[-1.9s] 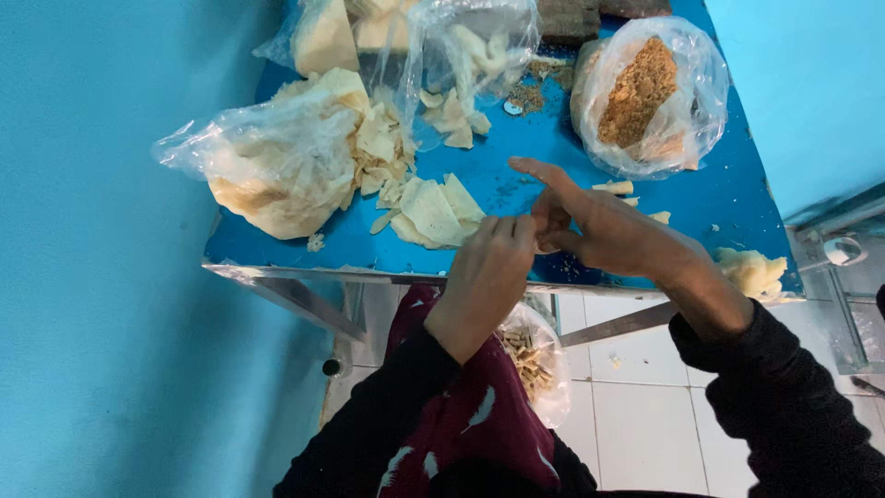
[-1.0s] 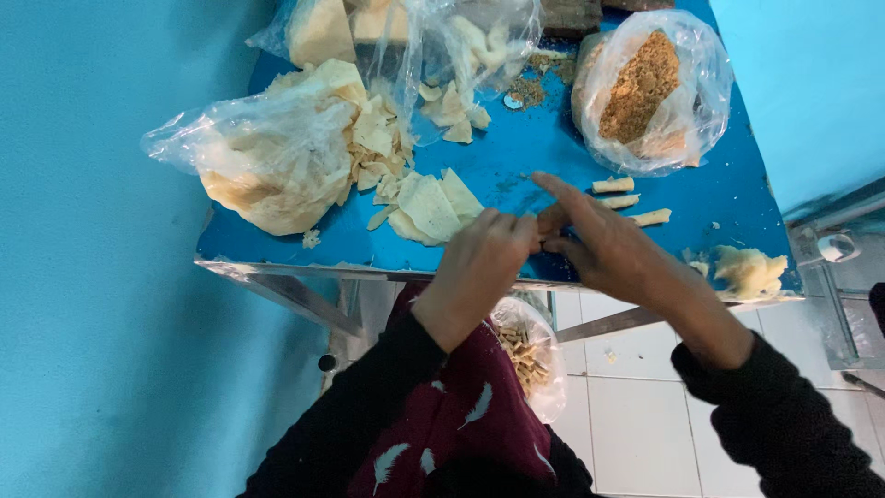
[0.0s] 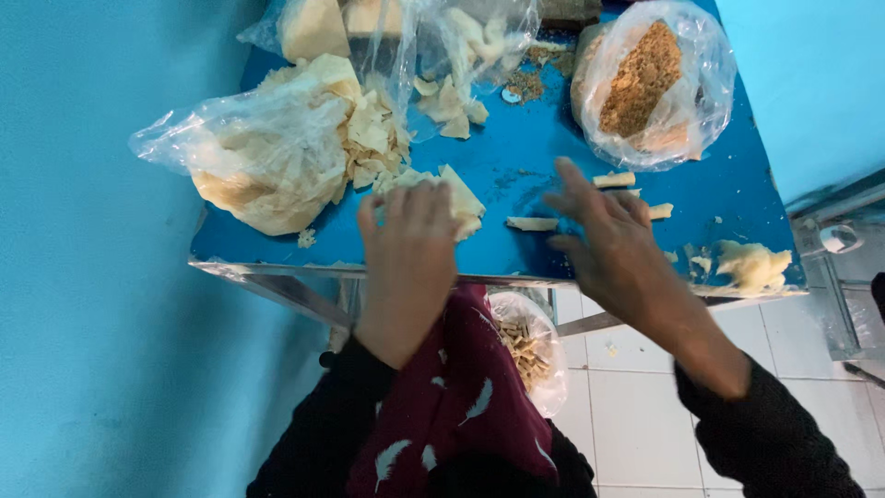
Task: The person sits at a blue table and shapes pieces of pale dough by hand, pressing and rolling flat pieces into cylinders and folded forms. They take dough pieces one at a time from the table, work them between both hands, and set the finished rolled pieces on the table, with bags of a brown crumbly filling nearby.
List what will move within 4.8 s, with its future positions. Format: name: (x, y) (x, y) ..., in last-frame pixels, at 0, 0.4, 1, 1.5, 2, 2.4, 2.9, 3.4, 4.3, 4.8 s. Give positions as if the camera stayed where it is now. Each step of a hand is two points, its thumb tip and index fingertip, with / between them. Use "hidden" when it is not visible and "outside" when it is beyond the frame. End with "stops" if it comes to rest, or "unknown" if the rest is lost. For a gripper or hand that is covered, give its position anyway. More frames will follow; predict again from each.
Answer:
pale dough wrapper: (532, 223) (631, 181) hidden hidden (633, 204) stops
pale dough wrapper: hidden (455, 199) (547, 243) (552, 244) (540, 241) stops
left hand: (457, 226)/(445, 188) (437, 184)/(434, 191) (529, 224)/(542, 227) (528, 222)/(537, 228) (520, 280)/(515, 251) (508, 287)/(506, 255) (522, 280)/(519, 253) (529, 284)/(526, 252) (523, 274)/(519, 248) (517, 250)/(496, 235)
right hand: (561, 242)/(553, 171) (653, 187)/(666, 140) (575, 222)/(597, 159) (574, 225)/(598, 156) (759, 293)/(717, 248) (743, 336)/(696, 280) (592, 242)/(537, 216) (604, 253)/(545, 218) (611, 111)/(629, 59) (562, 214)/(583, 169)

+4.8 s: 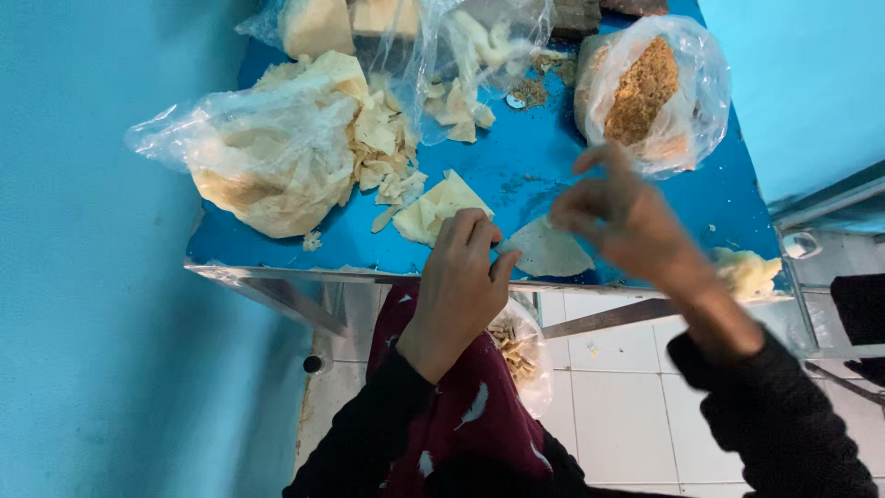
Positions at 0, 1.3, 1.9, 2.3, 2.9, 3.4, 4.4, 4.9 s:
pale dough wrapper: (548, 249) (548, 243) (546, 244) (548, 237) (550, 231) (545, 241) (624, 194) (624, 194)
pale dough wrapper: hidden hidden hidden hidden hidden hidden (464, 212) (541, 207)
left hand: (517, 255)/(496, 240) (526, 267)/(535, 253) (526, 237)/(530, 234) (522, 241)/(527, 237) (513, 239)/(520, 235) (536, 280)/(517, 248) (458, 198)/(456, 196) (530, 210)/(512, 188)
right hand: (560, 220)/(582, 176) (578, 265)/(575, 206) (548, 251)/(549, 157) (565, 253)/(569, 186) (564, 236)/(566, 178) (581, 278)/(564, 215) (474, 208)/(502, 119) (553, 190)/(577, 126)

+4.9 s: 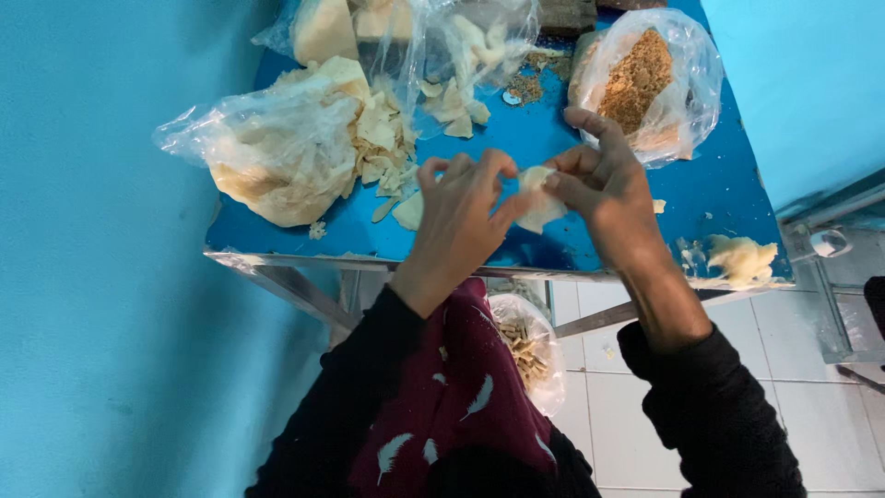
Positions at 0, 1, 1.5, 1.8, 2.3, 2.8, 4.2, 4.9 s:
pale dough wrapper: (539, 198) (577, 256) (564, 113) (539, 181) (541, 235) stops
left hand: (528, 201)/(510, 180) (493, 217)/(491, 194) (483, 211)/(481, 189) (482, 208)/(481, 187) (514, 284)/(522, 260) (518, 287)/(526, 258) (522, 280)/(531, 260) (513, 278)/(526, 259)
right hand: (550, 181)/(574, 119) (582, 239)/(557, 177) (591, 111)/(591, 9) (564, 177)/(575, 95) (737, 300)/(695, 253) (702, 295)/(648, 257) (617, 226)/(563, 220) (759, 312)/(707, 268)

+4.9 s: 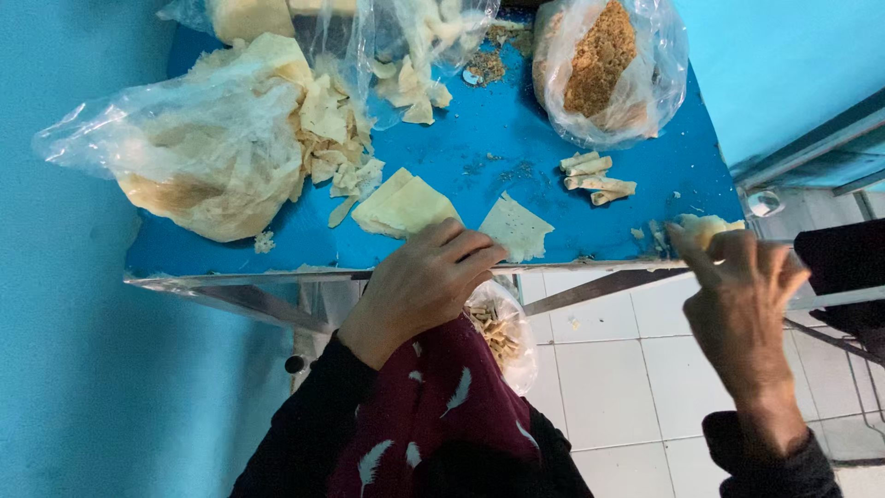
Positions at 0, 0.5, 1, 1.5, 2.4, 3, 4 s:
left hand: (488, 272)/(501, 252) (490, 271)/(502, 251) (496, 270)/(505, 252) (499, 271)/(504, 254) (495, 259)/(490, 241) (487, 246)/(470, 234) (476, 229)/(479, 223)
right hand: (723, 283)/(674, 244) (724, 262)/(673, 257) (563, 205)/(496, 183) (606, 229)/(547, 227) (570, 77)/(592, 29) (511, 228)/(520, 184) (556, 225)/(551, 162)

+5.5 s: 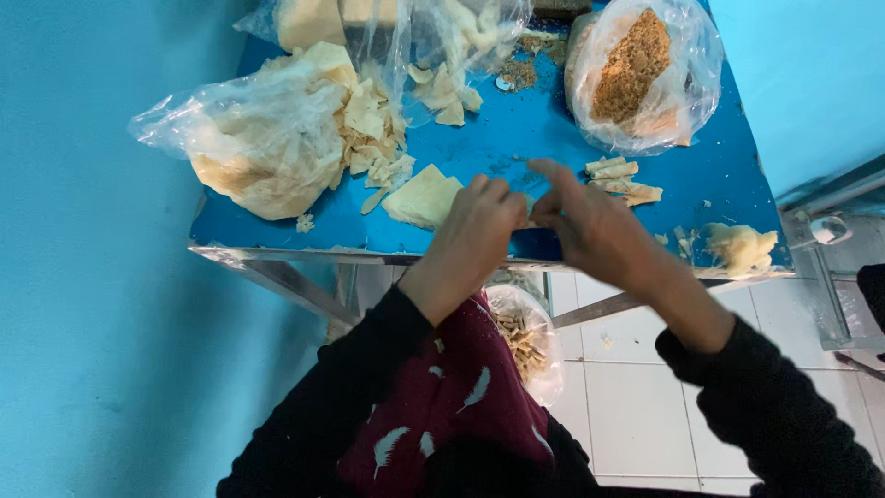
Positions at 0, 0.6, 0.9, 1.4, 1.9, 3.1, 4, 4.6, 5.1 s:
pale dough wrapper: (530, 213) (531, 210) (532, 221) (603, 154) stops
pale dough wrapper: hidden hidden hidden hidden hidden (553, 157) (527, 228) stops
left hand: (515, 221)/(519, 219) (499, 227)/(509, 217) (504, 242)/(509, 235) (486, 202)/(458, 149) (407, 175)/(409, 144) (420, 175)/(410, 146) (507, 268)/(498, 254) (502, 270)/(502, 248) (511, 271)/(512, 250)
right hand: (542, 221)/(529, 163) (553, 218)/(534, 162) (558, 231)/(548, 168) (557, 228)/(545, 154) (560, 186)/(572, 116) (591, 144)/(608, 88) (757, 338)/(724, 265) (762, 329)/(730, 276) (595, 241)/(543, 216)

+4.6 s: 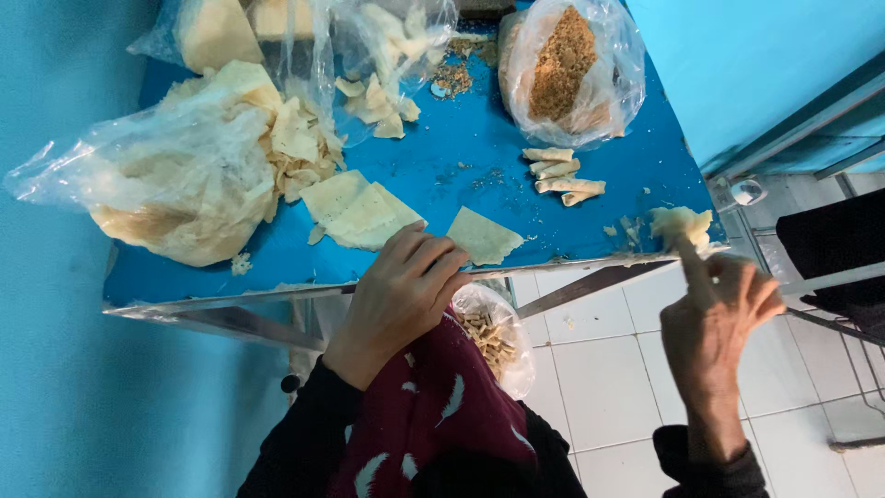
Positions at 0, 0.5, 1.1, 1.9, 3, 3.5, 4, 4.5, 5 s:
left hand: (466, 278)/(463, 256) (475, 278)/(473, 257) (480, 273)/(476, 254) (482, 272)/(475, 254) (475, 268)/(465, 260) (473, 268)/(466, 258) (463, 252)/(438, 241) (453, 245)/(439, 245) (451, 233)/(447, 226)
right hand: (710, 297)/(676, 251) (552, 236)/(499, 218) (526, 215)/(478, 205) (534, 220)/(501, 224) (525, 88)/(543, 12) (534, 91)/(546, 39) (500, 206)/(513, 163) (562, 271)/(522, 226) (528, 235)/(526, 166)

